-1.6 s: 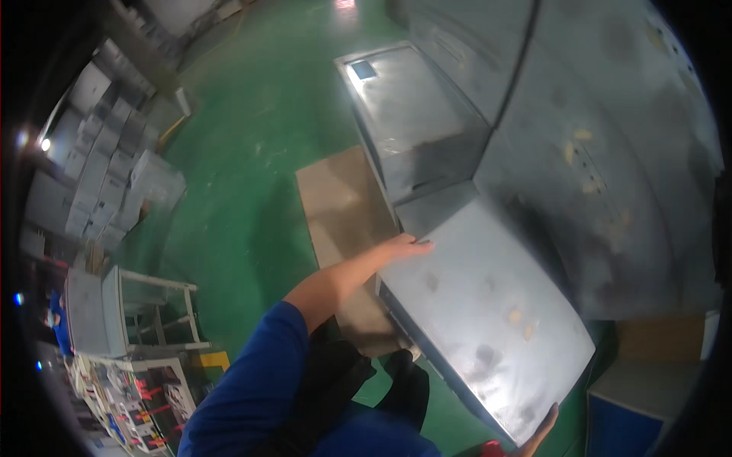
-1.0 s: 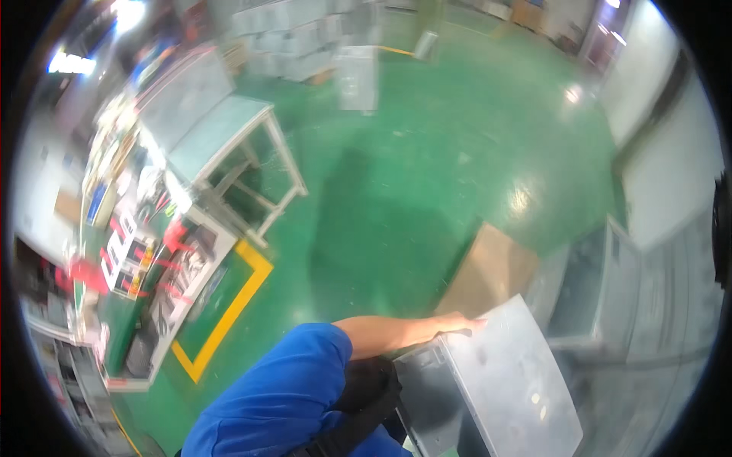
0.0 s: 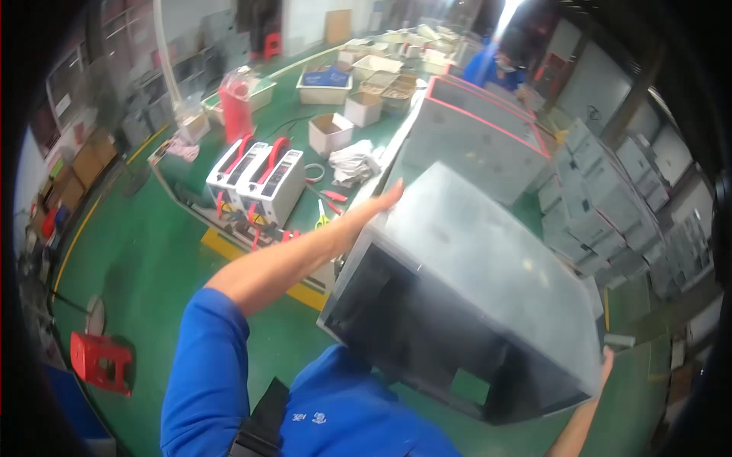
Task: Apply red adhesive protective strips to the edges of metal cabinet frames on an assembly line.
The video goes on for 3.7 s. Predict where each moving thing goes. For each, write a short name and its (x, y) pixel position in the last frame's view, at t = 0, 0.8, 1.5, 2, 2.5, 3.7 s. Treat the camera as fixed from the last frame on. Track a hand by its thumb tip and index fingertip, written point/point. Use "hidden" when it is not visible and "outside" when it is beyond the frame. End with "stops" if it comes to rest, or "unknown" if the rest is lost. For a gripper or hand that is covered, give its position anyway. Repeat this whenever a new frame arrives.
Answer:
gray metal cabinet frame: (463, 297) (478, 194) (473, 183) (462, 195) (404, 140) (404, 140)
white cloth rag: (355, 162) (355, 162) (355, 162) (355, 162) (355, 162) (465, 131)
left hand: (405, 180)/(412, 204) (401, 114)/(398, 130) (463, 226)/(449, 217) (465, 215)/(453, 206) (343, 208)/(351, 187) (329, 283)/(332, 280)
right hand: (608, 345)/(585, 346) (576, 194)/(566, 195) (570, 178)/(569, 179) (555, 193)/(556, 195) (440, 119)/(434, 101) (477, 137)/(481, 127)

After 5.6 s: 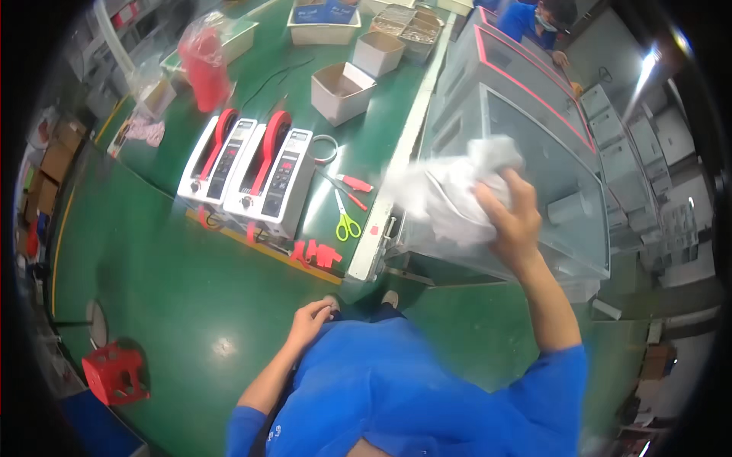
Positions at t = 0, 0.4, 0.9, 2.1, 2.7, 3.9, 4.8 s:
white cloth rag: (452, 194) (364, 110) (381, 134) stops
red utility knife: (355, 183) (355, 183) (350, 182) (480, 231) (489, 231) (492, 237) (495, 237)
left hand: (332, 308)/(335, 301) (337, 301)/(340, 292) (309, 337)/(310, 332) (341, 306)/(340, 300) (337, 302)/(337, 297) stops
right hand: (488, 194)/(479, 167) (393, 114)/(388, 81) (354, 191)/(359, 184) (474, 230)/(461, 232) (480, 232)/(466, 236) (471, 234)/(486, 233) (474, 232)/(487, 233)

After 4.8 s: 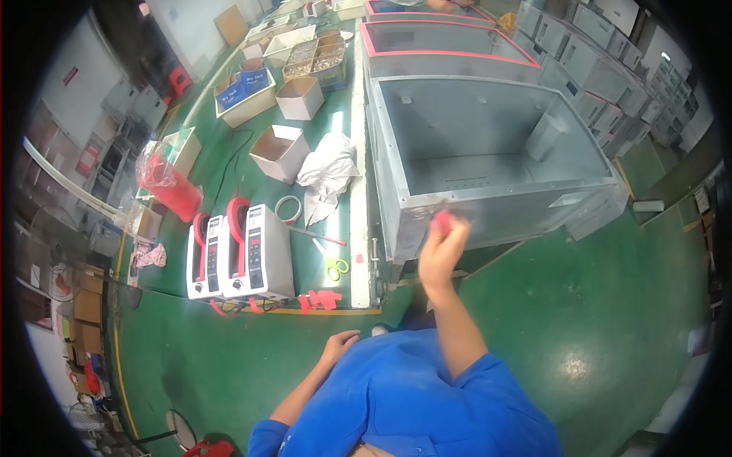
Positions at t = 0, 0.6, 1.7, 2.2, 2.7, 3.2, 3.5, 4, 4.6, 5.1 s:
red utility knife: (443, 219) (443, 216) (418, 227) (530, 203) (607, 196) (614, 189) (535, 202) (483, 236) (335, 236) (393, 166)
left hand: (356, 338)/(357, 333) (358, 337)/(359, 332) (357, 337)/(358, 332) (367, 331)/(367, 326) (403, 317)/(400, 314) (430, 309)/(427, 305) (434, 257)/(438, 227) (437, 295)/(448, 278) (230, 324)/(223, 318) (223, 313)/(226, 313)
right hand: (430, 222)/(443, 216) (426, 226)/(443, 217) (412, 232)/(429, 221) (523, 206)/(530, 203) (606, 196)/(604, 199) (611, 191)/(612, 190) (536, 207)/(532, 198) (492, 231)/(478, 222) (334, 229)/(332, 233) (390, 170)/(387, 154)

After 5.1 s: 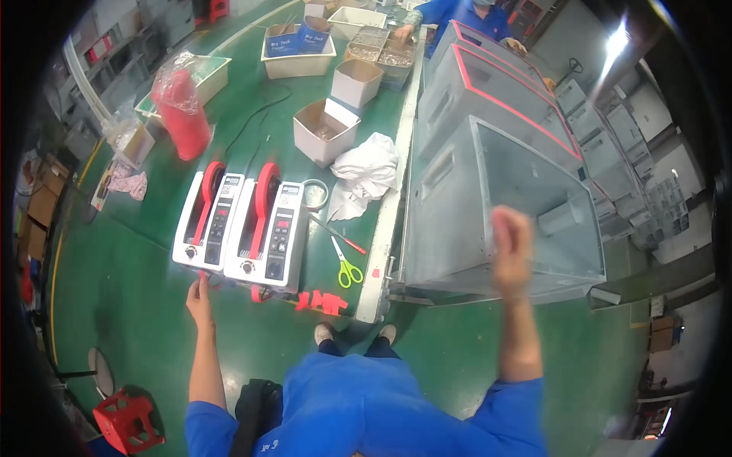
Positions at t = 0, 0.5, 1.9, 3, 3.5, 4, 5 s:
red utility knife: (501, 226) (495, 162) (395, 234) hidden hidden hidden hidden
long red adhesive strip: (204, 276) (206, 290) (442, 335) (565, 271) (571, 264) (566, 266) (562, 273)
left hand: (202, 281)/(203, 280) (207, 297)/(211, 300) (367, 355)/(368, 347) (465, 268)/(459, 262) (466, 232)/(459, 234) (443, 229)/(438, 232) (439, 234)/(434, 240)
right hand: (495, 228)/(494, 211) (499, 167)/(498, 163) (509, 313)/(509, 308) (612, 271)/(611, 272) (607, 272)/(607, 274) (605, 273)/(604, 275) (601, 279)/(600, 278)

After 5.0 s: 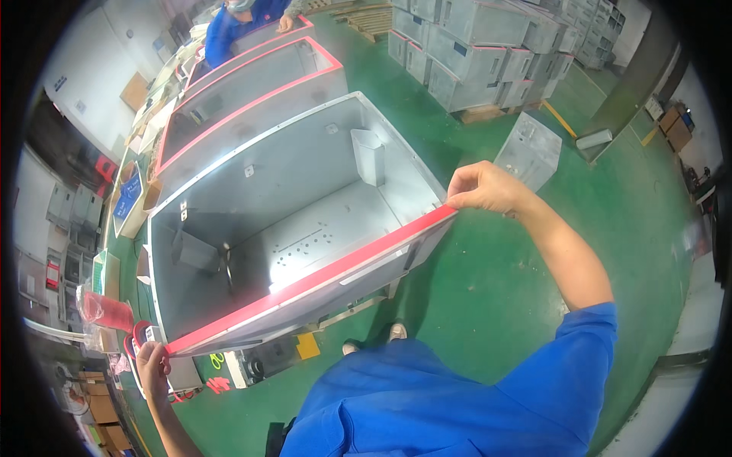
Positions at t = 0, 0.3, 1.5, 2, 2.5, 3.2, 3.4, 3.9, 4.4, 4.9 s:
long red adhesive strip: (315, 280) (314, 280) (312, 283) (308, 284) (294, 290) (293, 292) (292, 293) (307, 287) (279, 299) (276, 299)
right hand: (452, 205)/(455, 203) (453, 204)/(456, 202) (453, 206)/(457, 202) (455, 197)/(456, 196) (457, 196)/(458, 195) (460, 195)/(461, 196) (460, 194)/(461, 196) (449, 207)/(455, 184) (385, 274)/(368, 242) (386, 269)/(370, 241)

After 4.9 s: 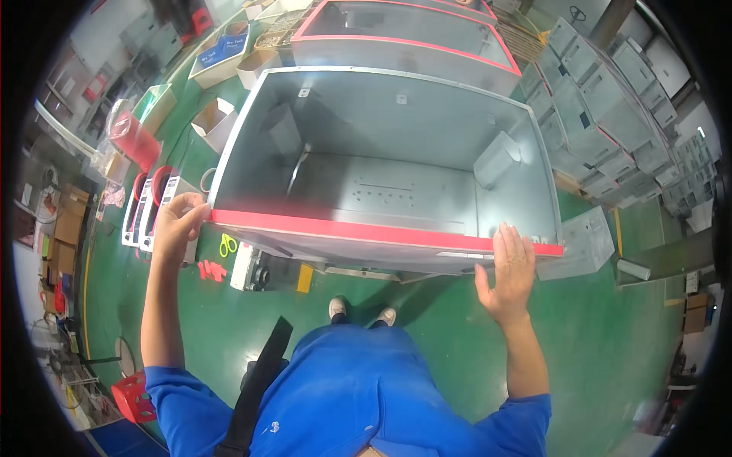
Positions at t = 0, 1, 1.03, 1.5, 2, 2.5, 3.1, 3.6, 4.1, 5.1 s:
long red adhesive strip: (383, 233) (385, 234) (385, 234) (379, 232) (373, 225) (372, 223) (386, 235) (380, 235) (375, 234) (368, 231)
left hand: (205, 208)/(202, 209) (207, 209)/(202, 207) (207, 208)/(202, 206) (210, 208)/(203, 210) (185, 191)/(177, 196) (176, 182)/(170, 190) (205, 209)/(199, 210) (209, 210)/(202, 209) stops
right hand: (484, 265)/(498, 236) (486, 264)/(499, 235) (487, 264)/(499, 235) (488, 265)/(500, 235) (487, 263)/(500, 234) (488, 263)/(502, 233) (487, 262)/(500, 235) (484, 265)/(501, 234) (460, 265)/(472, 230) (449, 263)/(456, 231)

